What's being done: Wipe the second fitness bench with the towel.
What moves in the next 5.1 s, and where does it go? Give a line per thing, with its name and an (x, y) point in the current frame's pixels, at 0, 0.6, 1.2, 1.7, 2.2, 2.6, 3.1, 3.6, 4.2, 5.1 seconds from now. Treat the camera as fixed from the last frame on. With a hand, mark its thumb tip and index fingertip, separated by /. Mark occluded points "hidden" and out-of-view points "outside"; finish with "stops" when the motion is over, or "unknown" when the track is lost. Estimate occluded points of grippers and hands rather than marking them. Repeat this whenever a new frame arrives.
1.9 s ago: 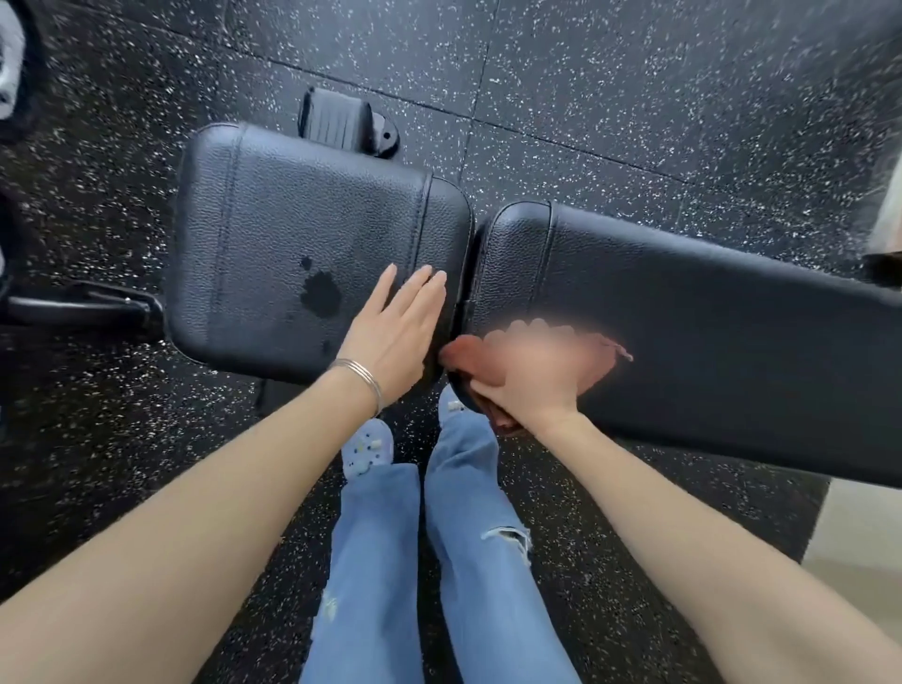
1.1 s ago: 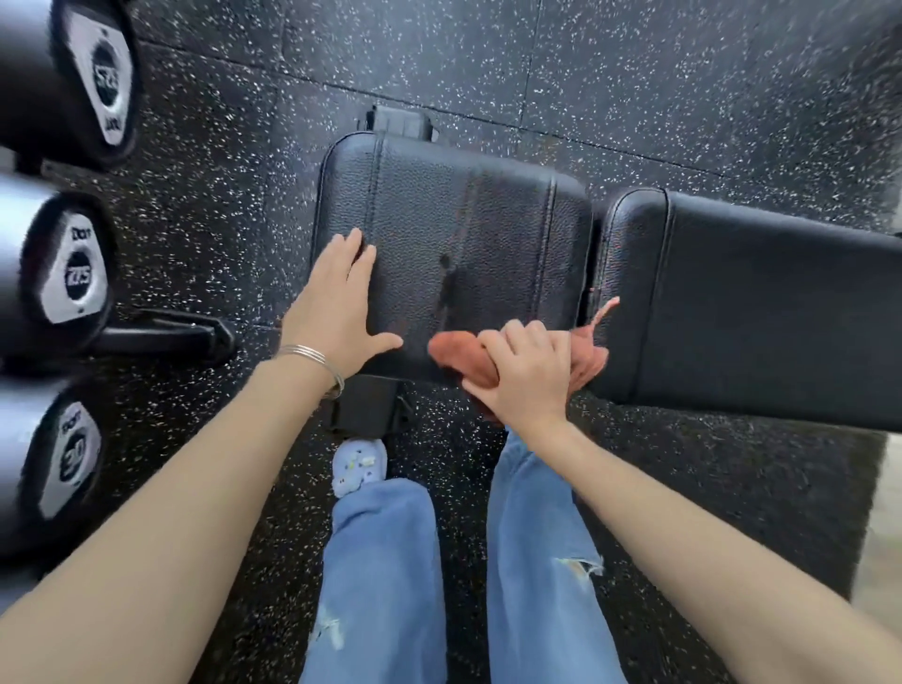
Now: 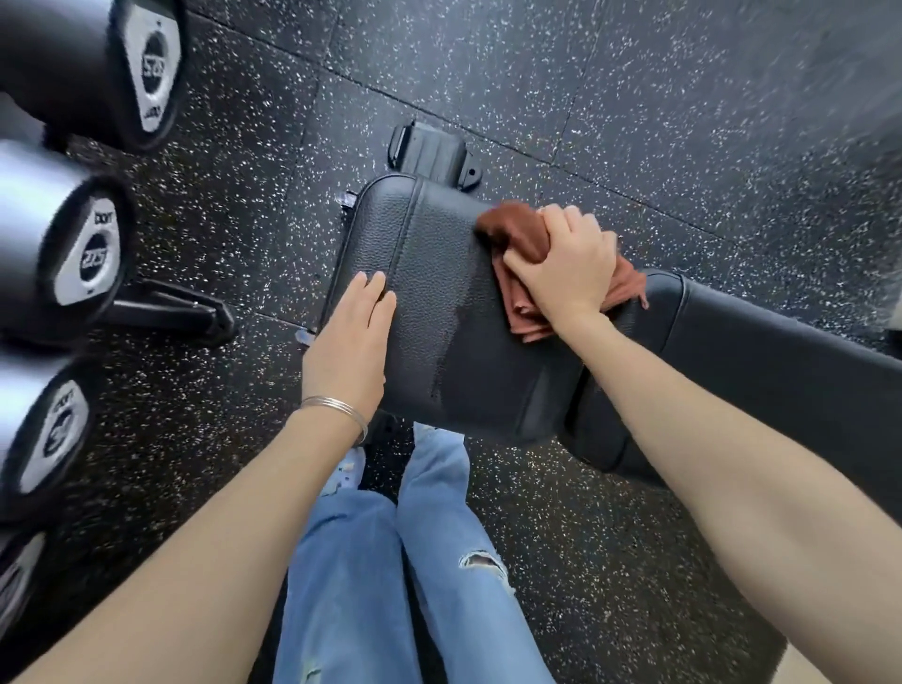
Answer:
brown towel: (552, 271) (430, 192) (526, 235) (378, 349) (430, 294) (482, 367) (480, 381) (561, 245) (473, 321) (394, 372)
left hand: (373, 361)/(382, 278) (381, 366)/(385, 281) (348, 381)/(355, 309) (314, 376)/(286, 334) (319, 343)/(294, 284) (372, 326)/(357, 251) (392, 324)/(370, 233) (391, 325)/(369, 235) (351, 401)/(326, 316) (403, 226)/(402, 157)
right hand: (509, 253)/(538, 234) (376, 162)/(406, 141) (486, 193)/(522, 181) (324, 372)/(349, 344) (377, 280)/(411, 251) (441, 363)/(469, 334) (429, 401)/(453, 367) (530, 212)/(561, 202) (427, 291)/(463, 273) (342, 382)/(368, 354)

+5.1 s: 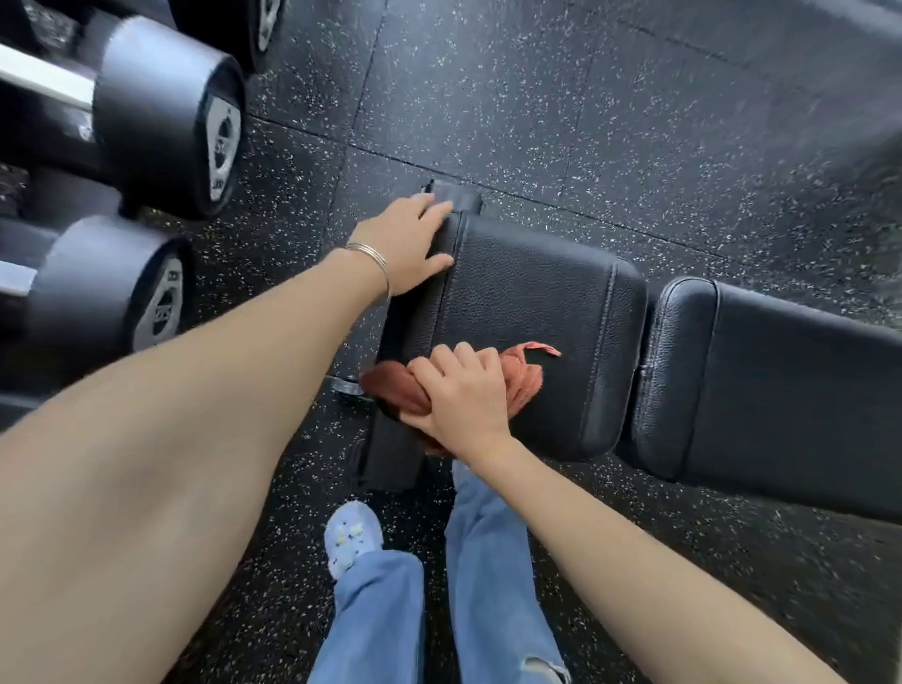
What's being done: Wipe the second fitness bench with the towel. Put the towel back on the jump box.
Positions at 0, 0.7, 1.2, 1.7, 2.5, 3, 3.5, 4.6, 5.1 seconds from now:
brown towel: (454, 392) (447, 374) (445, 414) (528, 405) (637, 351) (604, 463) outside hidden hidden
left hand: (451, 254)/(444, 196) (450, 268)/(455, 205) (447, 267)/(452, 206) (455, 267)/(452, 204) (548, 262)/(532, 226) (538, 297)/(534, 253) (668, 543)/(674, 402) unknown
right hand: (404, 407)/(428, 377) (393, 394)/(410, 360) (389, 427)/(413, 400) (478, 415)/(504, 390) (600, 346)/(626, 322) (565, 470)/(585, 455) outside unknown

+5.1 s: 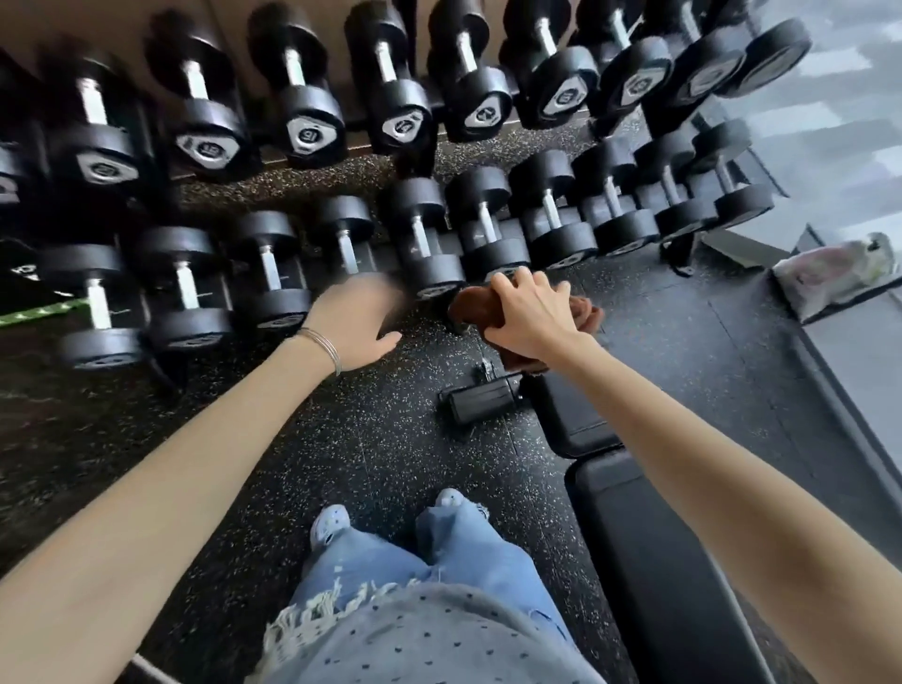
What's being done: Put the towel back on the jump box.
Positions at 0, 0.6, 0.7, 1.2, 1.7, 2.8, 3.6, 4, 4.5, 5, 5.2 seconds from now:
brown towel: (524, 322) (197, 374) (137, 388) outside outside outside outside outside outside outside outside
left hand: (402, 328)/(399, 285) (34, 454)/(3, 408) outside outside outside outside outside outside outside outside outside
right hand: (485, 332)/(497, 288) (159, 404)/(152, 351) (97, 423)/(88, 369) outside outside outside outside outside outside outside outside

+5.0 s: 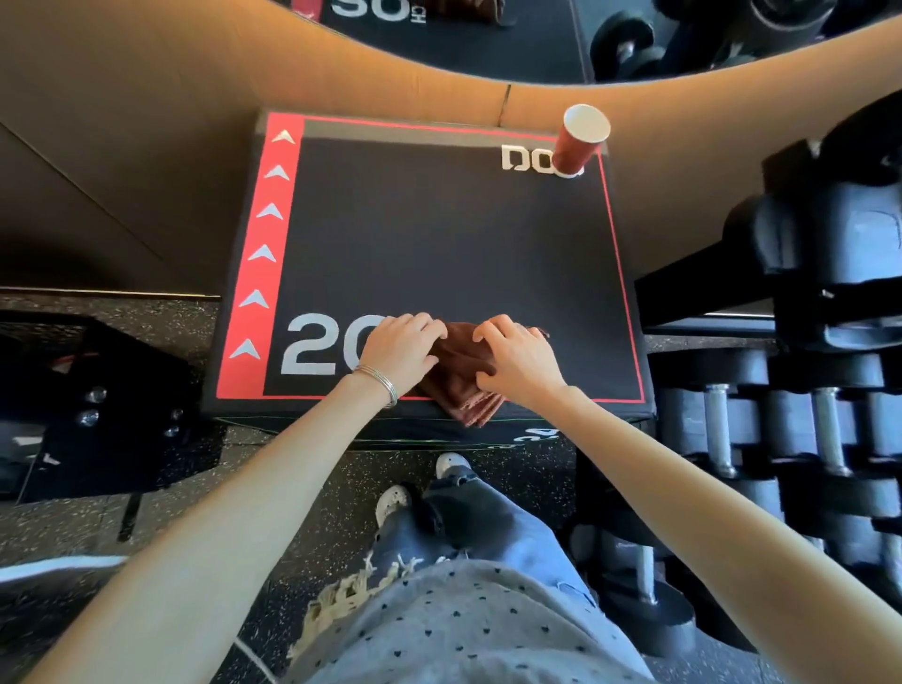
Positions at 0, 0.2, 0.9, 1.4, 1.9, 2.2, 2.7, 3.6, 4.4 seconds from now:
brown towel: (465, 369) (465, 367) (467, 349) (462, 355) (477, 319) (479, 320) (479, 303) (425, 302) (391, 268)
left hand: (439, 349)/(443, 327) (434, 350)/(433, 318) (413, 316)/(412, 289) (437, 346)/(450, 317) (466, 276)/(461, 280) (429, 297)/(431, 294) (449, 320)/(399, 284) (342, 276)/(338, 256) (385, 309)/(356, 251)
right hand: (477, 370)/(478, 335) (478, 343)/(482, 322) (484, 340)/(476, 310) (473, 349)/(477, 342) (494, 324)/(501, 283) (492, 291)/(490, 285) (486, 275)/(492, 240) (458, 288)/(442, 267) (412, 288)/(405, 247)

